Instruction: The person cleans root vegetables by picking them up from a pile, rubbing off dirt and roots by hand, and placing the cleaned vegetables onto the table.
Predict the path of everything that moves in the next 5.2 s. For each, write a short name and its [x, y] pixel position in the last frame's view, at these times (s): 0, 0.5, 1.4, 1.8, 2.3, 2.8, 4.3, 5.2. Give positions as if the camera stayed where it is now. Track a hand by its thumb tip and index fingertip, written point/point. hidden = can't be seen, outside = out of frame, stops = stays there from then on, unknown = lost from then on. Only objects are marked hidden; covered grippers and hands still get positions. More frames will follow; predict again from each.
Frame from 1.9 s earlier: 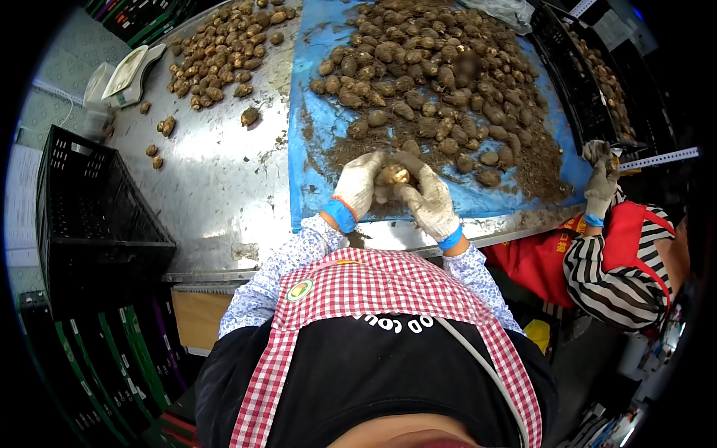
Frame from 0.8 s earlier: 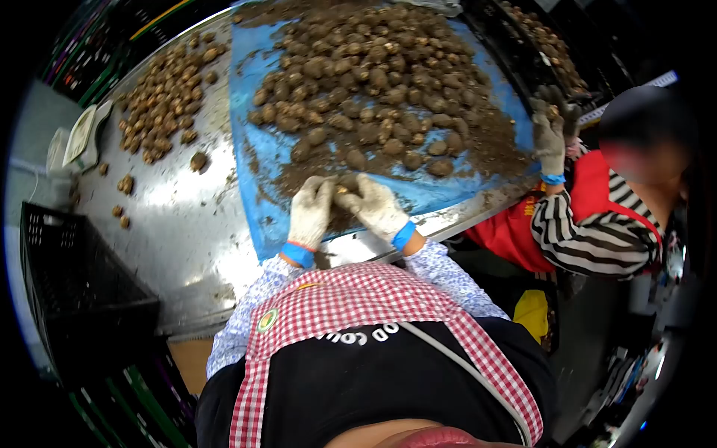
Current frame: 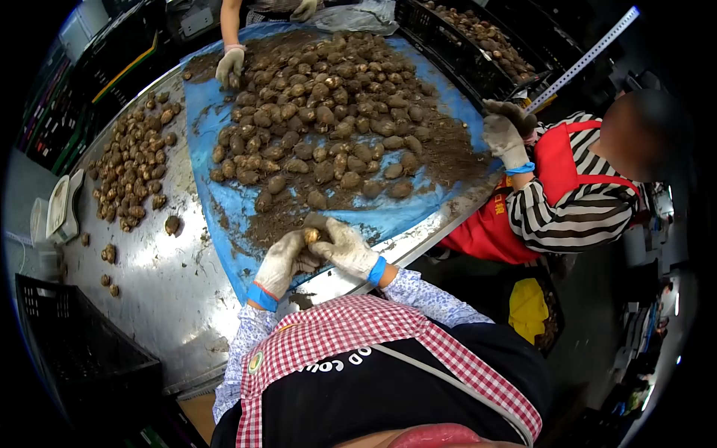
small brown taro root: [310, 235] [312, 242] [301, 251] [300, 250] [302, 255] [190, 218] hidden hidden
brown taro root with pale tip: hidden hidden hidden hidden hidden hidden [259, 197] [280, 260]
left hand: [294, 232]/[309, 233] [296, 239]/[307, 236] [284, 239]/[293, 249] [283, 236]/[293, 245] [284, 238]/[303, 240] [198, 230]/[211, 216] [251, 238]/[254, 229] [268, 255]/[286, 263]
right hand: [314, 245]/[313, 217] [308, 250]/[312, 227] [305, 258]/[305, 238] [302, 260]/[300, 237] [309, 245]/[311, 234] [328, 224]/[332, 220] [254, 201]/[267, 186] [282, 256]/[279, 244]

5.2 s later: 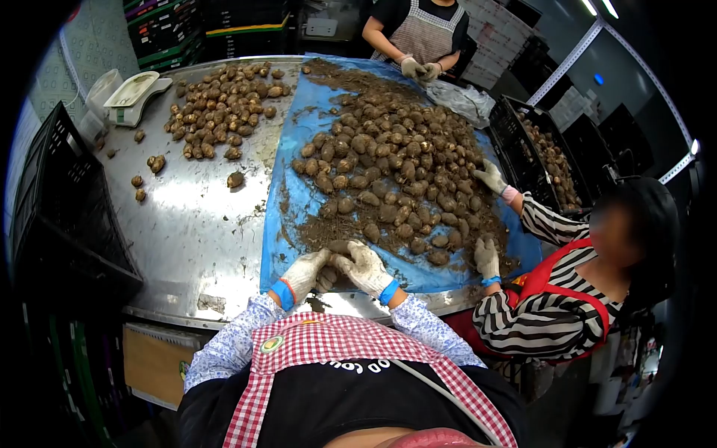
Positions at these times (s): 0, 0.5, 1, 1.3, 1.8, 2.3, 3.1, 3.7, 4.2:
brown taro root with pale tip: [334, 260] [338, 269] [335, 266] [336, 272] [333, 280] [327, 282] [333, 268] [335, 249] [353, 263]
left hand: [326, 251]/[336, 265] [333, 262]/[334, 272] [328, 263]/[329, 264] [332, 268]/[333, 274] [330, 279]/[330, 277] [323, 272]/[323, 276] [324, 263]/[330, 266] [324, 246]/[328, 246] [338, 258]/[345, 253]
right hand: [339, 258]/[338, 247] [341, 256]/[341, 251] [341, 258]/[342, 250] [343, 266]/[343, 263] [344, 270]/[343, 265] [336, 272]/[335, 266] [343, 254]/[343, 248] [360, 244]/[362, 239] [357, 252]/[358, 247]

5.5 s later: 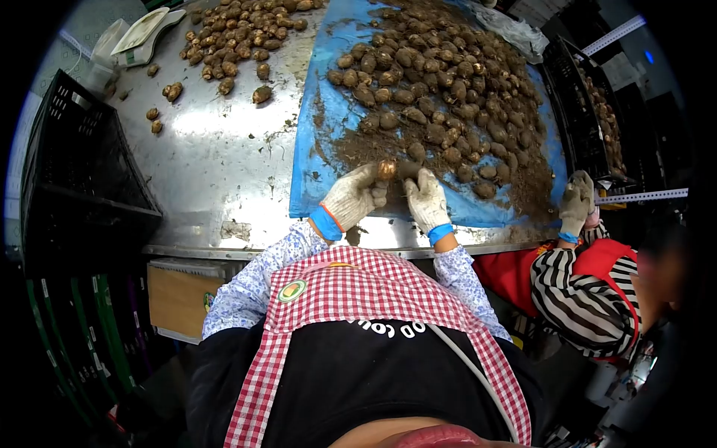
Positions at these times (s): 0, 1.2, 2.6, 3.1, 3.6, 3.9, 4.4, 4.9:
brown taro root with pale tip: [385, 170] [391, 171] [400, 183] [344, 137] [278, 57] stops
round brown taro root: hidden hidden hidden hidden [381, 138] [385, 148] [383, 166] [388, 173]
left hand: [366, 166]/[383, 165] [378, 163]/[382, 159] [391, 172]/[390, 168] [328, 124]/[338, 128] [357, 134]/[352, 123] [372, 137]/[387, 144] [373, 157]/[382, 163] [376, 159]/[389, 172]
right hand: [405, 179]/[412, 181] [404, 183]/[408, 162] [398, 188]/[403, 162] [405, 133]/[417, 132] [384, 145]/[388, 123] [412, 153]/[416, 137] [395, 169]/[394, 156] [403, 177]/[404, 166]

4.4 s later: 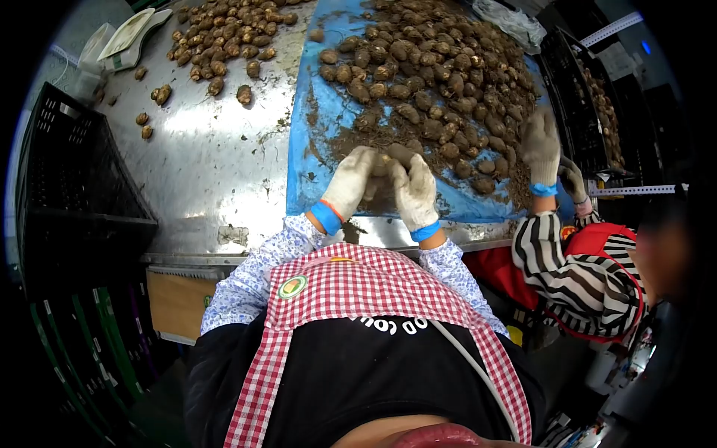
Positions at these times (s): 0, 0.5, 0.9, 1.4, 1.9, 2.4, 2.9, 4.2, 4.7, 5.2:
round brown taro root: [382, 164] [387, 171] [384, 183] [393, 168] [386, 160] [400, 167] [407, 173] [404, 172] [402, 174] [399, 179]
left hand: [371, 155]/[381, 160] [375, 157]/[389, 170] [374, 167]/[385, 187] [381, 169]/[384, 159] [372, 158]/[385, 151] [394, 166]/[402, 168] [398, 179]/[404, 177] [395, 171]/[396, 165] [391, 178]/[397, 170] [387, 179]/[396, 177]
right hand: [394, 166]/[393, 153] [403, 174]/[404, 163] [404, 169]/[402, 162] [392, 179]/[402, 181] [408, 176]/[415, 172] [399, 182]/[406, 152] [406, 186]/[410, 156] [400, 184]/[402, 154] [399, 186]/[401, 157] [398, 191]/[393, 160]

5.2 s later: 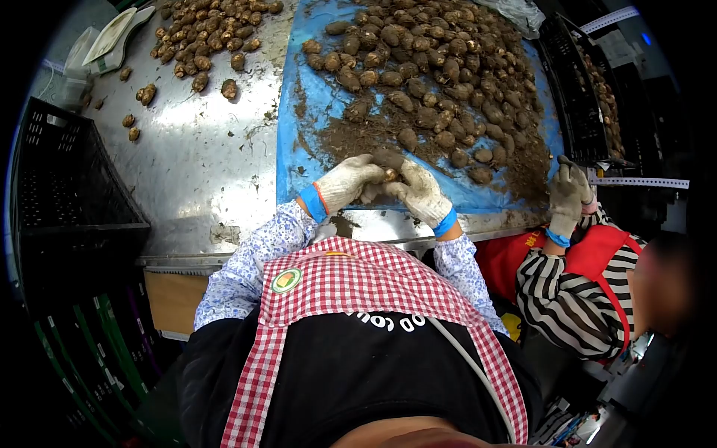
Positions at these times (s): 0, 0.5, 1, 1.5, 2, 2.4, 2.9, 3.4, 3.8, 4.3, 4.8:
round brown taro root: [390, 174] [392, 165] [392, 172] [393, 171] [396, 164] [396, 159] [389, 161] [390, 156] [386, 155] [403, 147] [354, 126]
left hand: [377, 173]/[387, 170] [384, 168]/[387, 162] [387, 171]/[387, 166] [387, 168]/[386, 165] [383, 168]/[382, 162] [385, 158]/[385, 155] [376, 156]/[378, 159] [377, 155]/[381, 154] [373, 149]/[378, 148] [369, 145]/[361, 136] [338, 112]/[350, 114]
right hand: [389, 187]/[384, 154] [388, 180]/[389, 144] [386, 186]/[382, 150] [384, 185]/[383, 146] [388, 180]/[384, 145] [391, 173]/[387, 136] [389, 174]/[386, 137] [389, 174]/[390, 132] [387, 172]/[385, 127] [403, 160]/[399, 128] [410, 113]/[419, 110]

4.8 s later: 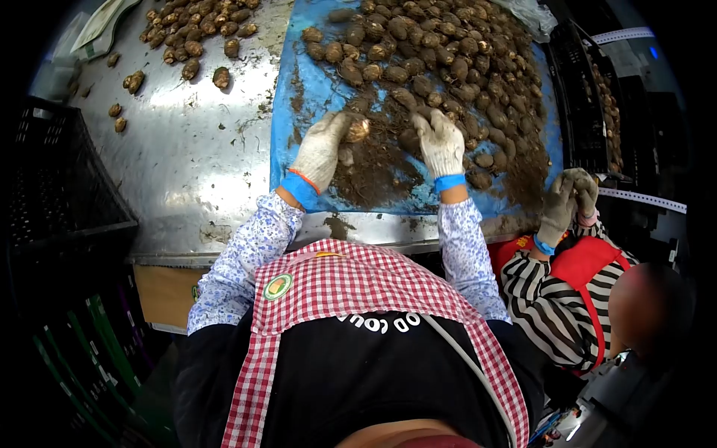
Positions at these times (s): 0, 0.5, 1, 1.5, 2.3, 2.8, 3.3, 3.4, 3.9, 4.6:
muddy brown taro root: hidden [400, 95] [383, 133] [374, 140] [386, 159] [388, 163] [393, 166] [398, 166] [396, 168] [392, 165]
left hand: [339, 115]/[352, 116] [328, 88]/[334, 86] [377, 129]/[379, 128] [355, 128]/[378, 138] [371, 142]/[377, 153] [380, 151]/[377, 143] [383, 167]/[382, 151] [387, 174]/[391, 156] [383, 164]/[385, 151] [377, 158]/[382, 144]
right hand: [416, 118]/[424, 114] [399, 104]/[403, 79] [387, 135]/[387, 121] [394, 139]/[394, 127] [421, 148]/[411, 128] [393, 175]/[397, 157] [399, 170]/[401, 154] [402, 161]/[406, 148] [400, 174]/[401, 157] [403, 160]/[393, 150]

